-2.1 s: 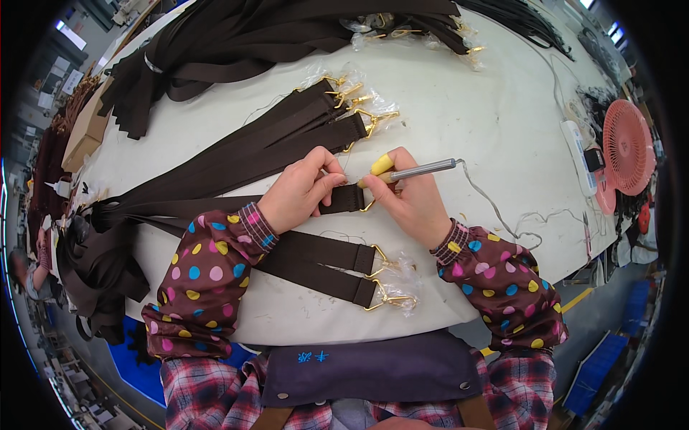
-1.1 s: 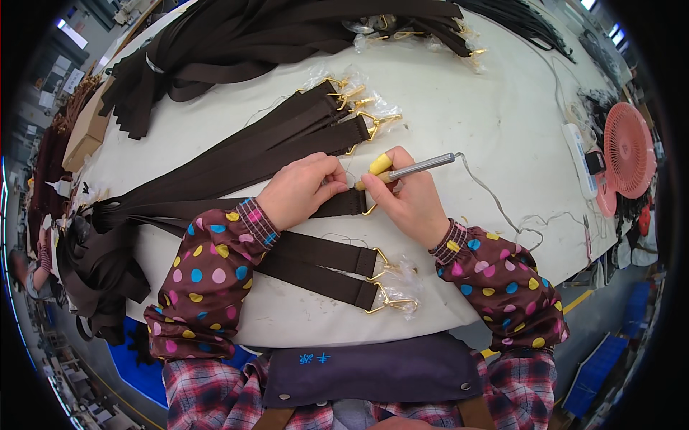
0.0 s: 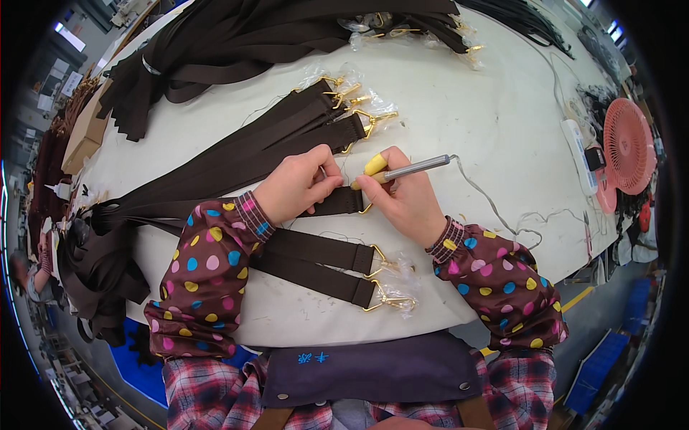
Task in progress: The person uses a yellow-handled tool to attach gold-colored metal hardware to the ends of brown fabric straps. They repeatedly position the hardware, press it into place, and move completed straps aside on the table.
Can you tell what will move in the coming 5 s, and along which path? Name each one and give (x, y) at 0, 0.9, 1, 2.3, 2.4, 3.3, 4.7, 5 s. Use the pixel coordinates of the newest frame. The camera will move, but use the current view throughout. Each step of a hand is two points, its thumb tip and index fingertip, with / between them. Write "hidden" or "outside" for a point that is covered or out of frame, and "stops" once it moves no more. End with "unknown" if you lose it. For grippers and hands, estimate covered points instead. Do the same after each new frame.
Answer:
yellow-handled corded heating tool: (401, 172) (398, 172) (398, 172) (421, 186) (420, 185) (406, 224) (412, 198) (417, 196)
brown strap with gold clasp: (336, 202) (334, 203) (334, 203) (317, 178) (317, 178) (328, 209) (353, 207) (353, 208)
left hand: (337, 181)/(327, 177) (341, 174)/(329, 172) (341, 175)/(329, 172) (242, 141)/(231, 125) (199, 148)/(191, 145) (295, 248)/(293, 221) (346, 207)/(336, 201) (347, 198)/(337, 195)
right hand: (359, 181)/(374, 175) (359, 181)/(373, 176) (359, 181)/(373, 176) (379, 189)/(389, 182) (376, 190)/(386, 182) (390, 216)/(383, 208) (370, 209)/(387, 198) (373, 203)/(389, 194)

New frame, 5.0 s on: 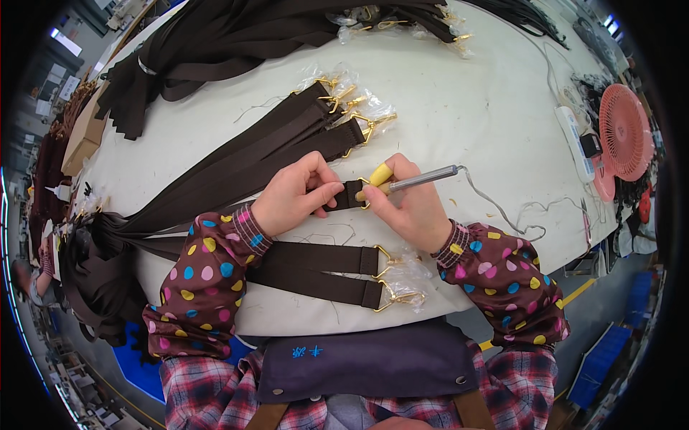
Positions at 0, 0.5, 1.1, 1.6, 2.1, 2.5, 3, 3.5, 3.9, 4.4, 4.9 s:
yellow-handled corded heating tool: (407, 183) (406, 171) (404, 170) (417, 177) (411, 177) (408, 178) (409, 173) (403, 172) (402, 172) (426, 168) (396, 140)
brown strap with gold clasp: (343, 198) (344, 197) (344, 196) (342, 195) (337, 203) (334, 204) (334, 199) (333, 198) (333, 198) (333, 243) (334, 242)
brown strap with gold clasp: (332, 141) (332, 141) (332, 141) (332, 141) (332, 141) (332, 141) (332, 141) (332, 141) (332, 141) (332, 141) (343, 153)
left hand: (338, 188)/(328, 185) (338, 172)/(328, 172) (339, 172)/(329, 172) (328, 195)/(329, 178) (344, 199)/(345, 191) (344, 197)/(345, 189) (343, 180)/(339, 177) (343, 176)/(335, 174) (342, 175)/(337, 174) (348, 226)/(346, 208) (328, 163)/(316, 145)
right hand: (363, 191)/(379, 182) (366, 175)/(379, 171) (365, 175)/(379, 171) (372, 184)/(386, 177) (368, 189)/(381, 182) (366, 191)/(381, 182) (367, 182)/(381, 178) (361, 180)/(376, 174) (360, 180)/(376, 172) (385, 166)/(395, 161) (375, 142)/(377, 122)

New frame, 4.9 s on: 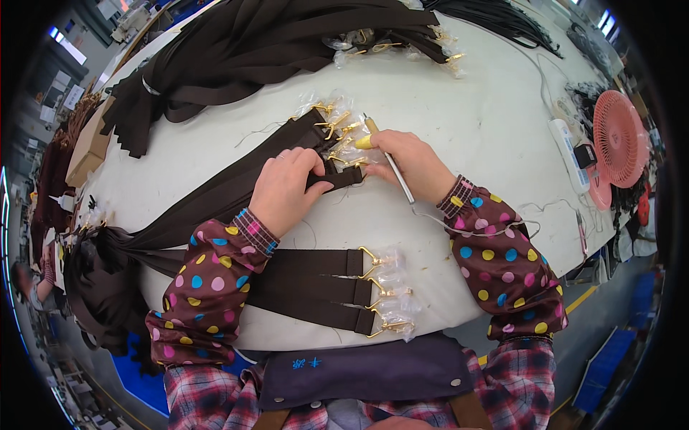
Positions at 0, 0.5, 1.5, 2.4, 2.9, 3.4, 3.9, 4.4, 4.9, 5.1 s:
yellow-handled corded heating tool: (392, 163) (407, 208) (415, 199) (424, 191) (411, 199) (409, 200) (416, 193) (409, 189) stops
brown strap with gold clasp: (340, 178) (352, 219) (359, 217) (358, 219) (359, 217) (358, 218) (348, 221) stops
left hand: (327, 186)/(316, 169) (342, 224)/(342, 206) (352, 221)/(348, 214) (342, 255)/(340, 238) (346, 233)/(346, 222) (349, 226)/(345, 216) (350, 208)/(342, 203) (349, 200)/(342, 197) (348, 206)/(341, 194) (345, 212)/(341, 199)
right hand: (371, 166)/(374, 146) (387, 208)/(389, 190) (375, 212)/(387, 209) (380, 205)/(392, 202) (369, 214)/(382, 209) (369, 215)/(382, 209) (371, 203)/(385, 198) (369, 199)/(384, 194) stops

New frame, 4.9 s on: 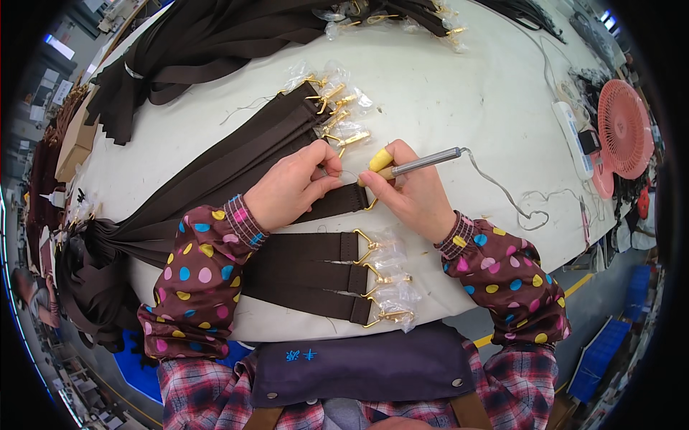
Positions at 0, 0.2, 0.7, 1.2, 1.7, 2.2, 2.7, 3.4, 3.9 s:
yellow-handled corded heating tool: (410, 166) (405, 164) (403, 165) (405, 163) (436, 167) (426, 173) (410, 178) (406, 179) (419, 174)
left hand: (340, 185)/(332, 172) (337, 191)/(333, 177) (339, 183)/(331, 174) (333, 179)/(323, 167) (322, 210)/(312, 192) (342, 217)/(337, 191) (342, 201)/(331, 193) (344, 194)/(330, 190) (343, 202)/(342, 186)
right hand: (362, 177)/(379, 169) (359, 177)/(374, 169) (358, 177)/(374, 171) (360, 176)/(376, 170) (381, 173)/(395, 165) (376, 184)/(391, 177) (365, 190)/(378, 183) (362, 192)/(376, 186) (370, 184)/(386, 182)

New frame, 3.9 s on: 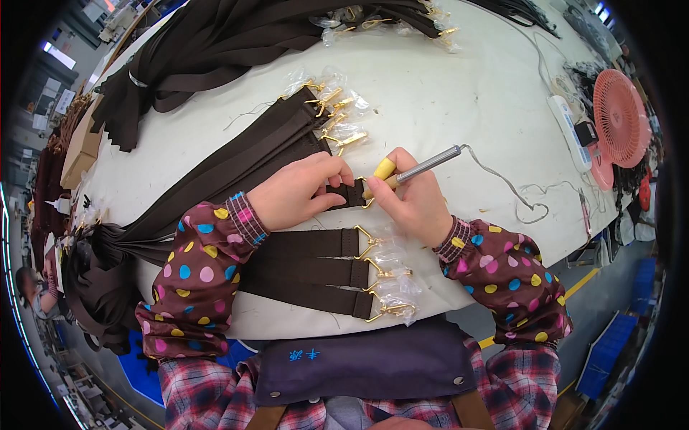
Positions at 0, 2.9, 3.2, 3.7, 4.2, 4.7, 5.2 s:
yellow-handled corded heating tool: (415, 171) (411, 164) (405, 164) (405, 164) (408, 206) (430, 201) (386, 155)
brown strap with gold clasp: (347, 195) (344, 202) (344, 201) (345, 202) (337, 201) (322, 240) (322, 240)
left hand: (342, 202)/(341, 186) (350, 181)/(339, 177) (348, 176)/(338, 175) (349, 174)/(340, 175) (341, 214)/(333, 188) (309, 181)/(301, 156) (319, 196)/(314, 172)
right hand: (367, 182)/(382, 180) (368, 171)/(381, 170) (363, 173)/(379, 168) (362, 173)/(380, 168) (386, 207)/(387, 192) (394, 215)/(399, 194) (373, 159)/(368, 141)

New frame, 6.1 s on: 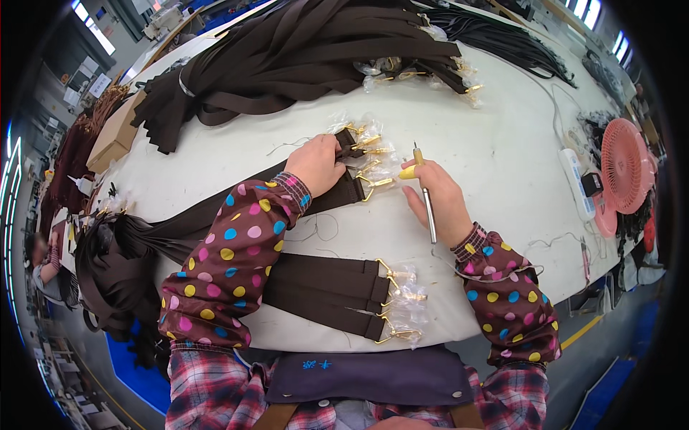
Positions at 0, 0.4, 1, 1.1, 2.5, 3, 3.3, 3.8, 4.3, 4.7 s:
yellow-handled corded heating tool: (426, 197) (445, 199) (407, 200) (412, 210) (430, 236) (424, 238) (425, 235) (436, 232) (442, 227) (448, 218)
brown strap with gold clasp: (344, 145) (342, 183) (367, 186) (365, 204) (350, 245) (348, 246) (345, 241) (358, 244) (373, 229) (384, 229)
left hand: (337, 167)/(332, 147) (358, 229)/(358, 194) (363, 202)/(358, 182) (365, 217)/(364, 201) (271, 227)/(261, 199) (261, 228)/(255, 208) (318, 217)/(319, 191) (348, 255)/(347, 235) (373, 247)/(380, 217) (380, 243)/(374, 232)
right hand: (410, 189)/(411, 176) (422, 191)/(425, 177) (394, 195)/(393, 182) (399, 202)/(398, 193) (414, 233)/(413, 226) (411, 229)/(408, 225) (409, 228)/(409, 222) (419, 226)/(419, 217) (421, 212)/(422, 197) (410, 225)/(408, 216)

